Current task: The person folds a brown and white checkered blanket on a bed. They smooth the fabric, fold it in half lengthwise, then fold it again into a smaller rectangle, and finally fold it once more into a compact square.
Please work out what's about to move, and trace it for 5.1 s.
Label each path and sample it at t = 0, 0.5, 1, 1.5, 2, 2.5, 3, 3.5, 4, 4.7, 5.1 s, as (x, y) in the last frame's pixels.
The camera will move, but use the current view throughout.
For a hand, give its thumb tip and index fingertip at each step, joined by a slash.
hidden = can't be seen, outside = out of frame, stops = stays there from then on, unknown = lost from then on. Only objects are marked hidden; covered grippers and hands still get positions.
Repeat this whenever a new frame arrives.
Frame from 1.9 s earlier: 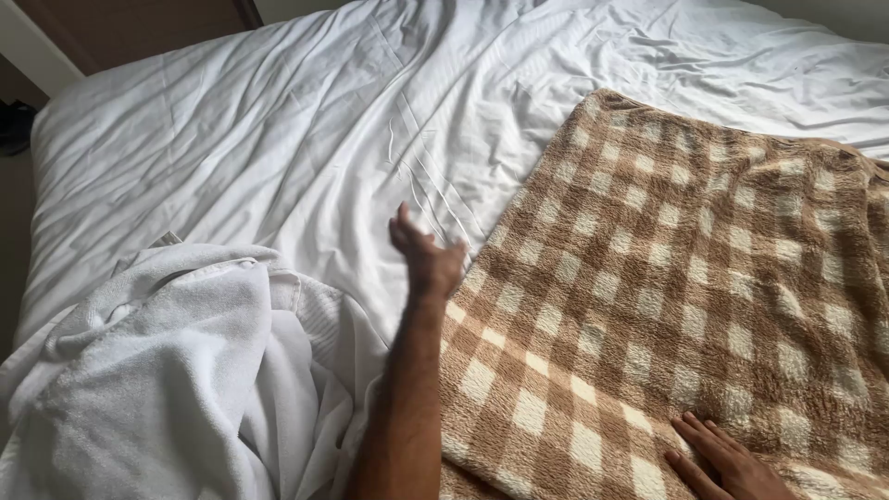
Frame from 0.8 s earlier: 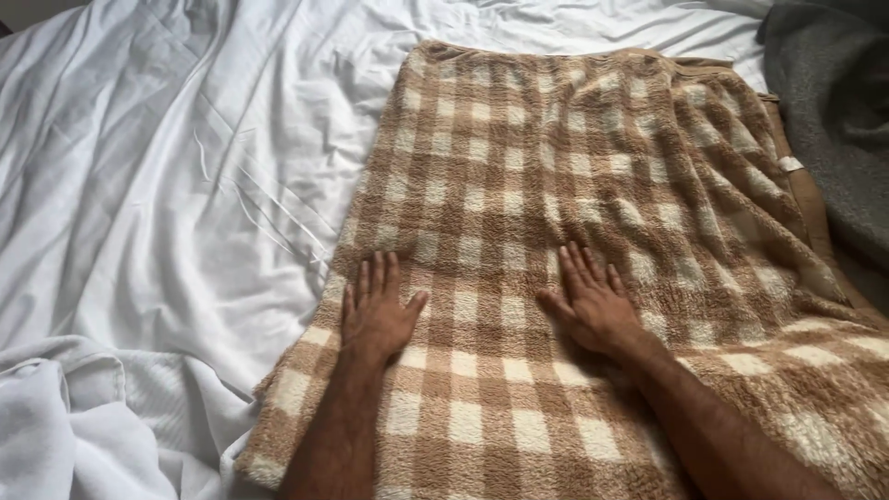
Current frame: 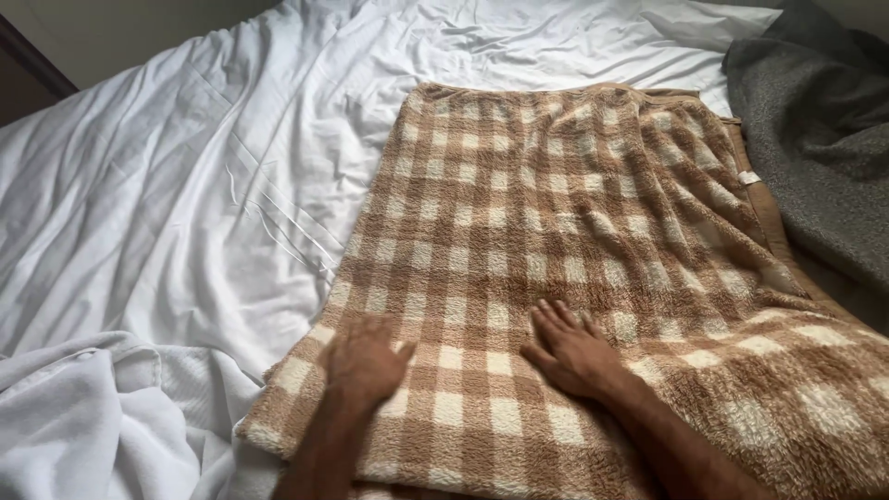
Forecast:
left hand: (417, 344)/(386, 315) (350, 334)/(308, 313) (336, 387)/(286, 359) (436, 312)/(422, 308) (477, 275)/(464, 266) (393, 245)/(392, 247) (274, 294)/(188, 296) (404, 302)/(349, 232) (490, 367)/(479, 323) (413, 339)/(373, 309) (385, 332)/(339, 311)
right hand: (520, 350)/(532, 309) (525, 353)/(554, 312) (498, 492)/(479, 407) (544, 414)/(541, 371) (555, 417)/(568, 378) (557, 416)/(568, 377) (604, 428)/(596, 390) (607, 431)/(589, 391) (578, 398)/(600, 367) (747, 360)/(754, 348) (795, 357)/(832, 358)

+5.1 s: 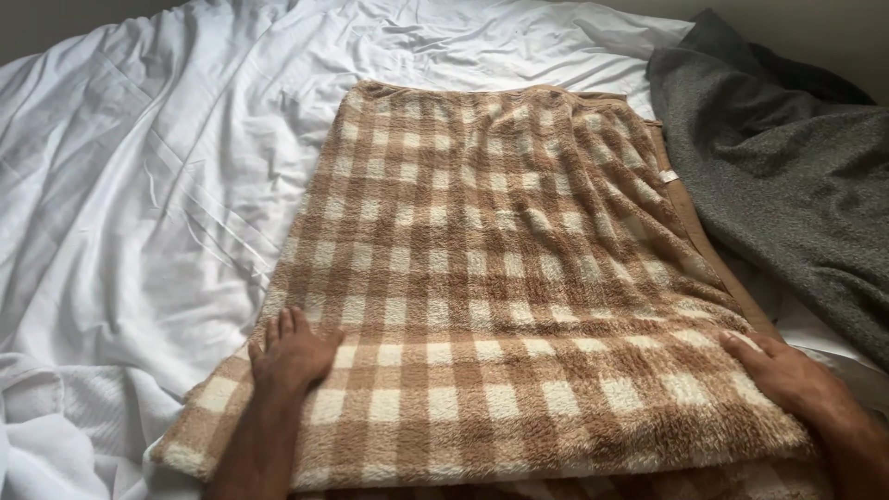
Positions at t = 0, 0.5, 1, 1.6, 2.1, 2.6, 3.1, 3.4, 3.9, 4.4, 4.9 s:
left hand: (341, 328)/(291, 307) (434, 351)/(409, 307) (396, 363)/(357, 331) (421, 361)/(395, 324) (418, 384)/(383, 334) (421, 383)/(385, 334) (424, 399)/(387, 333) (425, 395)/(388, 330) (453, 324)/(421, 282) (491, 299)/(471, 263) (484, 300)/(462, 263)
right hand: (729, 342)/(760, 341) (687, 338)/(701, 300) (743, 366)/(754, 331) (596, 314)/(599, 280) (672, 311)/(713, 287) (567, 279)/(576, 220) (563, 270)/(568, 227) (594, 243)/(627, 215) (504, 325)/(506, 263) (566, 275)/(598, 244) (672, 288)/(695, 267)

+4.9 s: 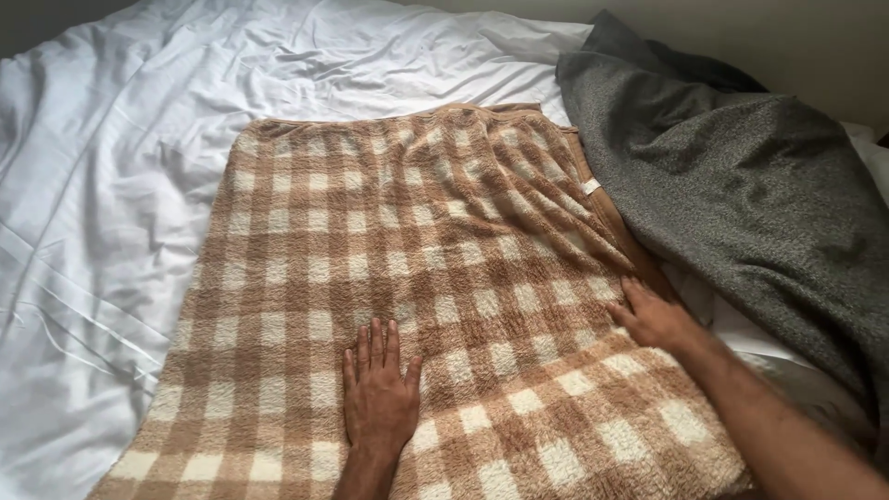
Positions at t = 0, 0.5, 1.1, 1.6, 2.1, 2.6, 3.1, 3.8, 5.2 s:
left hand: (418, 360)/(388, 324) (421, 365)/(385, 324) (414, 366)/(380, 330) (316, 385)/(270, 356) (221, 426)/(153, 413) (302, 413)/(266, 366) (304, 408)/(271, 366) (255, 390)/(192, 386) (274, 394)/(222, 364)
right hand: (610, 305)/(628, 278) (553, 347)/(556, 289) (577, 330)/(611, 287) (591, 324)/(639, 293) (595, 330)/(640, 299) (564, 344)/(567, 287) (572, 343)/(579, 296) (586, 320)/(618, 287) (548, 321)/(575, 276)

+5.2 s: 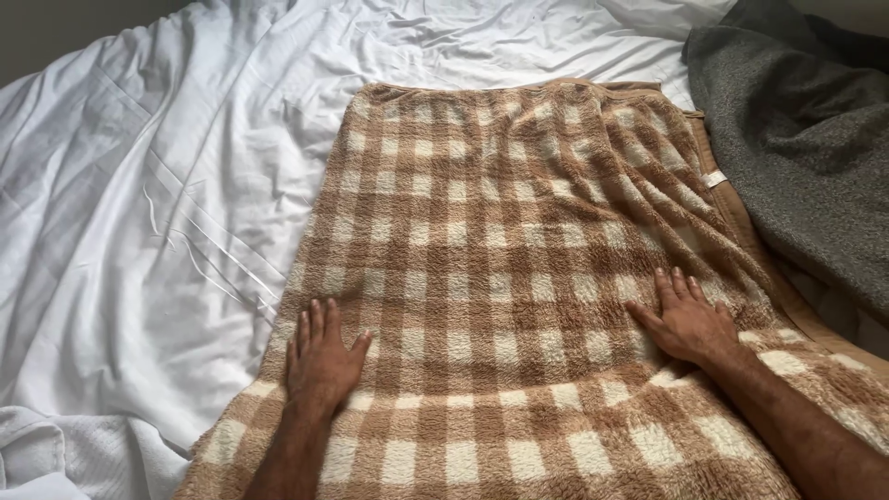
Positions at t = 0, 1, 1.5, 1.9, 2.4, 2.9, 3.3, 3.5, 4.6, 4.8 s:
left hand: (369, 330)/(327, 297) (442, 346)/(422, 296) (388, 321)/(340, 291) (489, 341)/(476, 291) (463, 254)/(444, 212) (378, 267)/(339, 243) (368, 299)/(321, 280) (372, 297)/(323, 278) (330, 286)/(279, 263) (308, 283)/(274, 280)
right hand: (631, 309)/(664, 270) (561, 337)/(563, 280) (586, 306)/(615, 263) (524, 369)/(510, 296) (494, 265)/(502, 209) (548, 271)/(576, 230) (540, 304)/(572, 263) (533, 314)/(559, 270) (657, 280)/(688, 243) (696, 276)/(732, 257)

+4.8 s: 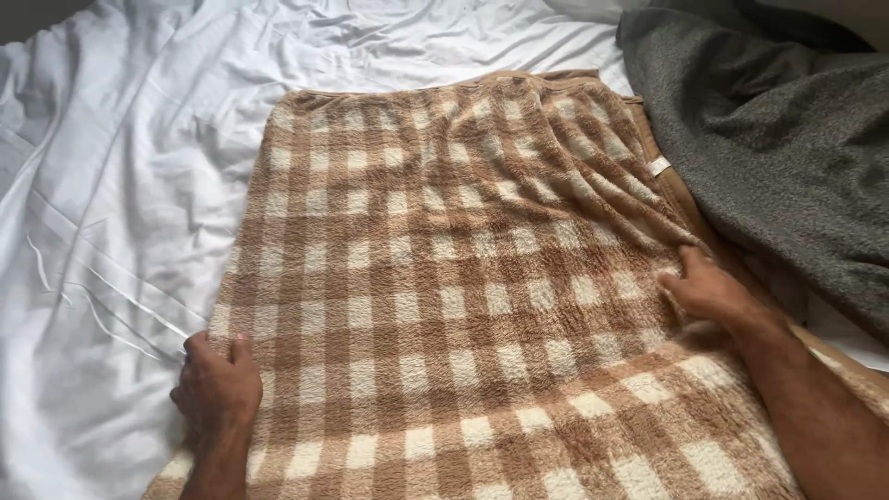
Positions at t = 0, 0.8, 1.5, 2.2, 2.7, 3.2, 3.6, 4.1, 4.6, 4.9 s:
brown and white checkered blanket: (465, 299) (471, 301) (481, 360) (477, 368) (475, 360) (489, 356) stops
left hand: (243, 335)/(201, 337) (209, 336)/(205, 358) (181, 411)/(165, 414) (380, 359)/(369, 336) (402, 424)/(406, 434) (381, 374)/(364, 363) (405, 356)/(395, 324) (410, 354)/(406, 343) (329, 308)/(332, 313) (152, 348)/(100, 378)
right hand: (658, 274)/(690, 249) (681, 269)/(694, 278) (738, 299)/(761, 278) (654, 263)/(675, 245) (498, 353)/(504, 299) (492, 382)/(494, 305) (487, 388)/(476, 329) (488, 388)/(480, 328) (488, 384)/(480, 329) (506, 384)/(495, 334)

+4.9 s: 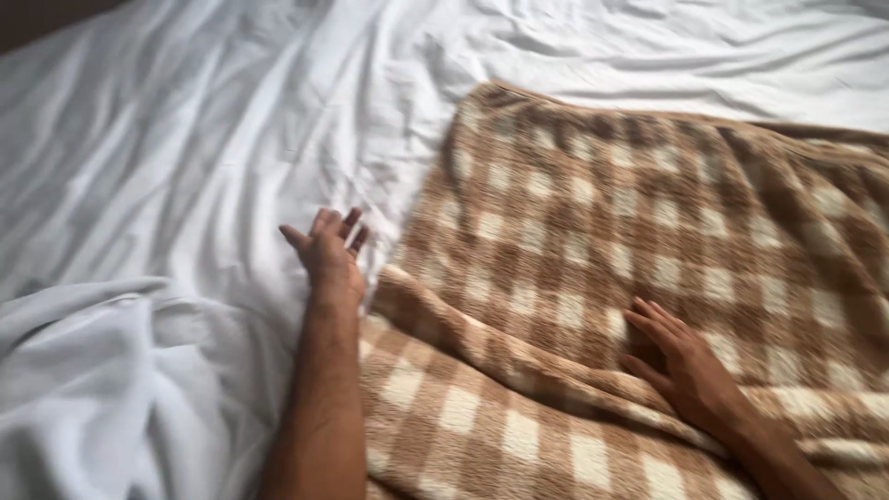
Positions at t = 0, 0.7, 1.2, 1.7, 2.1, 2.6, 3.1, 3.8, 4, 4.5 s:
left hand: (336, 216)/(286, 227) (544, 314)/(529, 258) (466, 261)/(415, 228) (500, 269)/(454, 218) (563, 327)/(553, 274) (470, 265)/(421, 233) (558, 340)/(543, 271) (505, 305)/(503, 307) (494, 293)/(492, 294) (467, 291)/(450, 288)
right hand: (625, 363)/(627, 313) (622, 365)/(624, 315) (671, 334)/(706, 291) (665, 319)/(685, 327) (619, 350)/(635, 292) (676, 316)/(717, 288) (721, 321)/(774, 303) (712, 387)/(739, 339) (712, 387)/(756, 383) (717, 411)/(759, 390)

